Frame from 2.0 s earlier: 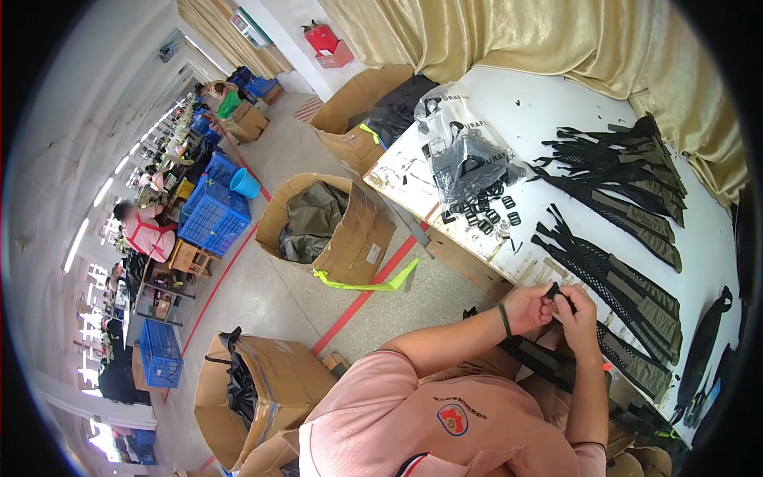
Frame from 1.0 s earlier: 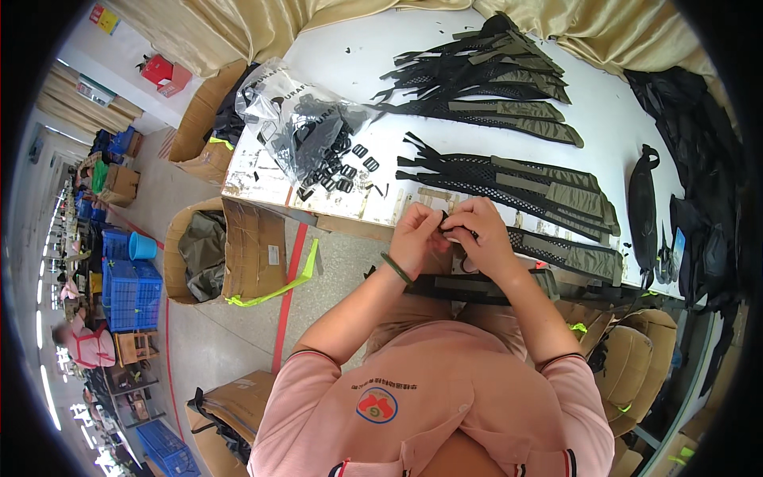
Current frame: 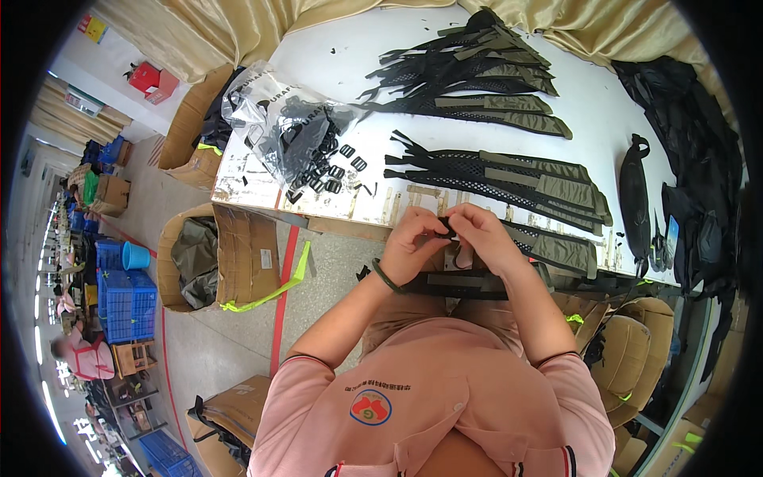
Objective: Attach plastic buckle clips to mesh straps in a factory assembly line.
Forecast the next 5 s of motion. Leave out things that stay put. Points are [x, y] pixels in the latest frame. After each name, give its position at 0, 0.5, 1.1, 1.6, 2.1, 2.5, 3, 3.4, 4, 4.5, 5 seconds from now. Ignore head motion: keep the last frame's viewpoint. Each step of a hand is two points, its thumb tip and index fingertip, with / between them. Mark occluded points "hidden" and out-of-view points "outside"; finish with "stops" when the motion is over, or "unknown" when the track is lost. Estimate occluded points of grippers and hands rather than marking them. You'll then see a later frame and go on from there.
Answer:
olive and black mesh strap: [531, 243] [471, 278] [461, 280] stops
olive and black mesh strap: [510, 196] [508, 192] [515, 195] [521, 231] [517, 229] [516, 230] [528, 245] [529, 246] [528, 244] [530, 249] [532, 251]
black plastic buckle: hidden hidden hidden hidden hidden [383, 179] [415, 211] [416, 211] [420, 212] [429, 212] [430, 214]
left hand: [442, 243]/[440, 227] [387, 253]/[381, 241] [425, 188]/[437, 182] [401, 211]/[399, 210] [370, 172]/[357, 164] [388, 183]/[386, 177] [412, 215]/[409, 207] [410, 218]/[408, 209] [416, 224]/[413, 212] [420, 224]/[419, 214] [421, 226]/[421, 218]
right hand: [451, 224]/[450, 222] [484, 177]/[487, 160] [471, 198]/[478, 188] [455, 223]/[455, 196] [425, 210]/[427, 205] [430, 202]/[426, 198] [428, 217]/[423, 223] [426, 216]/[423, 221] [429, 217]/[425, 218] [435, 219]/[435, 223] [438, 218]/[437, 223]

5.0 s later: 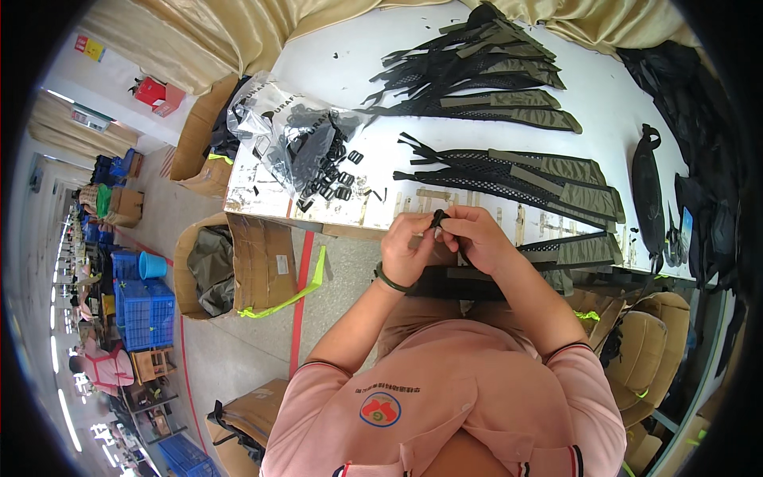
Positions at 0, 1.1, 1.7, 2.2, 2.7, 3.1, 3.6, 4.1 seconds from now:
olive and black mesh strap: [542, 253] [536, 272] [551, 286] [539, 273] [496, 283] [467, 281] stops
olive and black mesh strap: hidden hidden hidden [522, 193] [522, 193] [512, 185] [510, 221] [517, 223]
black plastic buckle: [439, 218] [447, 224] [478, 229] [460, 241] [397, 274] hidden hidden hidden
left hand: [431, 231]/[430, 223] [444, 220]/[445, 222] [471, 236]/[468, 234] [462, 264]/[457, 243] [405, 279]/[401, 266] [444, 397]/[486, 395] [500, 355]/[507, 345] [420, 235]/[426, 217]
right hand: [447, 222]/[446, 227] [456, 236]/[455, 234] [477, 238]/[487, 229] [471, 238]/[473, 225] [505, 203]/[505, 193] [532, 187]/[532, 180] [518, 237]/[518, 229] [518, 237]/[519, 230]

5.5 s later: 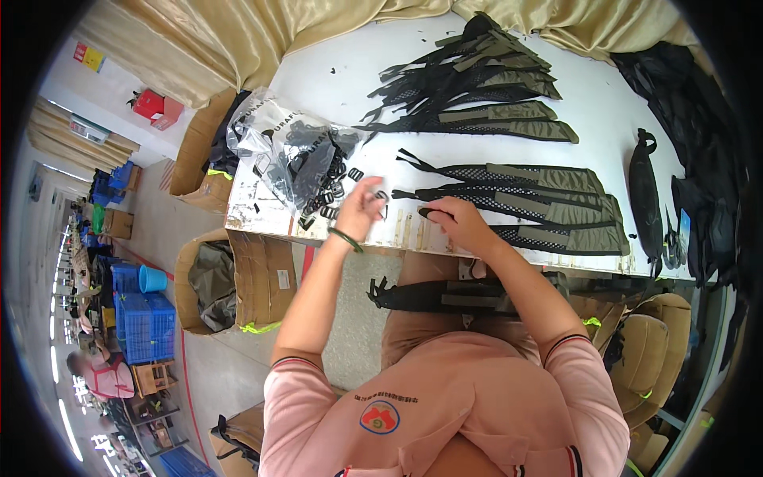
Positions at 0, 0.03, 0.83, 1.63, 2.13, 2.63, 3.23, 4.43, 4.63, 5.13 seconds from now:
olive and black mesh strap: [531, 237] [531, 238] [556, 258] [551, 263] [554, 260] [544, 255] [542, 267] [484, 294] stops
olive and black mesh strap: [519, 204] [519, 204] [519, 204] [519, 204] [519, 204] [519, 204] [519, 204] [519, 210] [518, 220] [535, 232]
black plastic buckle: [379, 196] [389, 198] [434, 233] [441, 229] [438, 230] [448, 234] [468, 236] hidden hidden hidden
left hand: [384, 204]/[384, 195] [390, 206]/[391, 197] [431, 235]/[429, 225] [436, 241]/[434, 234] [426, 232]/[426, 227] [443, 233]/[437, 234] [473, 257]/[464, 246] [438, 245]/[441, 243] [436, 216]/[444, 220] [419, 235]/[413, 234]
right hand: [435, 217]/[431, 214] [435, 219]/[431, 215] [445, 246]/[443, 250] [449, 233]/[447, 237] [452, 248]/[447, 245] [454, 250]/[458, 241] [472, 247]/[482, 235] [528, 223]/[528, 212] [535, 235]/[534, 226] [469, 244]/[468, 223]

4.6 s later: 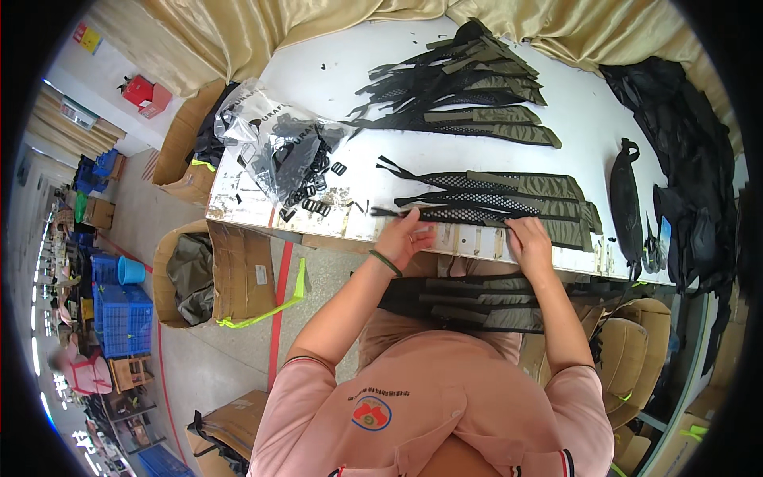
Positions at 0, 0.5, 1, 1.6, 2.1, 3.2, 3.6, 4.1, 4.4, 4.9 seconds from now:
olive and black mesh strap: [498, 219] [516, 231] [506, 238] [518, 240] [520, 247] [526, 247] [521, 248] [505, 262] [512, 251] [523, 251]
black plastic buckle: hidden hidden [319, 208] [321, 205] [407, 240] [419, 248] [416, 249] [424, 244] [426, 240] [447, 235]
left hand: [416, 212]/[424, 216] [399, 230]/[393, 229] [402, 243]/[402, 236] [331, 212]/[319, 199] [398, 233]/[402, 232] [411, 235]/[418, 239] [415, 232]/[418, 237] [432, 237]/[433, 238] [424, 236]/[420, 236] [443, 263]/[440, 249]
right hand: [515, 234]/[513, 225] [448, 240]/[448, 218] [424, 244]/[420, 237] [421, 240]/[418, 238] [426, 245]/[420, 244] [433, 258]/[430, 251] [434, 254]/[427, 240] [444, 251]/[441, 246] [434, 254]/[443, 242] [444, 247]/[455, 238]

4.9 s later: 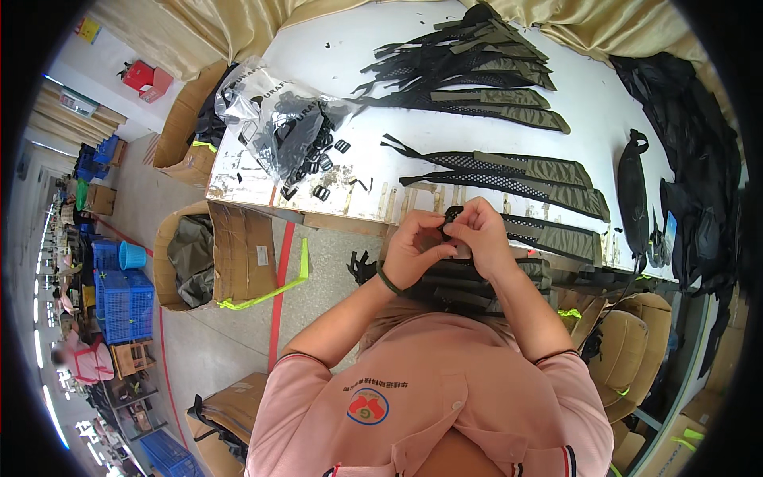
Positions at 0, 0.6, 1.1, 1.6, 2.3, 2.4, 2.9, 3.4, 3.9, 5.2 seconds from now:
olive and black mesh strap: [533, 233] [498, 250] [465, 252] stops
olive and black mesh strap: [496, 162] [496, 162] [497, 183] [499, 218] [506, 224] [510, 226] [520, 228] [530, 237] stops
black plastic buckle: [321, 192] [321, 192] [321, 192] [321, 192] [321, 192] [321, 192] [341, 193] [414, 220] [419, 221] [435, 215]
left hand: [448, 245]/[445, 230] [401, 261]/[401, 250] [429, 190]/[439, 191] [378, 201]/[375, 202] [395, 218]/[390, 208] [386, 211]/[379, 199] [343, 196]/[336, 193] [404, 210]/[415, 207] [412, 210]/[421, 208] [430, 213]/[426, 213]
right hand: [449, 228]/[460, 219] [472, 203]/[474, 194] [501, 189]/[500, 185] [504, 230]/[505, 219] [409, 220]/[407, 215] [411, 219]/[411, 215] [419, 217]/[417, 213] [429, 224]/[424, 225] [433, 227]/[431, 219] [441, 232]/[447, 221]

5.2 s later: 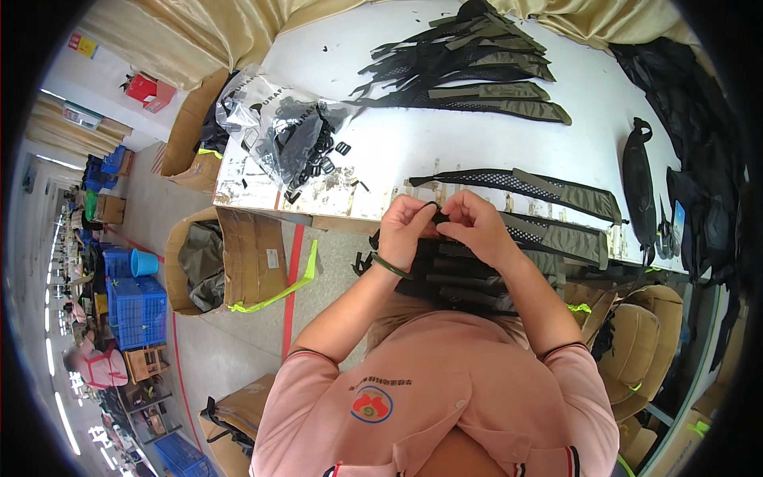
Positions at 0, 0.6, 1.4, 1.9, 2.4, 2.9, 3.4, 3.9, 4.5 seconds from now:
olive and black mesh strap: [531, 233] [535, 235] [528, 236] [466, 280] [461, 276] stops
olive and black mesh strap: [526, 184] [526, 184] [526, 184] [530, 186] [527, 207] [526, 206] [519, 213] stops
black plastic buckle: [435, 213] [449, 221] [445, 248] hidden hidden hidden hidden hidden hidden
left hand: [432, 211]/[428, 212] [450, 240]/[446, 228] [436, 255]/[440, 248] [383, 279]/[380, 263] [416, 203]/[418, 188] [416, 194]/[418, 189] [402, 214]/[402, 206] [395, 207]/[393, 203] [348, 153]/[341, 145]
right hand: [443, 230]/[449, 219] [454, 215]/[453, 215] [446, 238]/[445, 242] [493, 184]/[495, 172] [476, 215]/[490, 185] [489, 208]/[495, 184] [427, 210]/[427, 206] [423, 215]/[428, 215] [414, 211]/[414, 207]

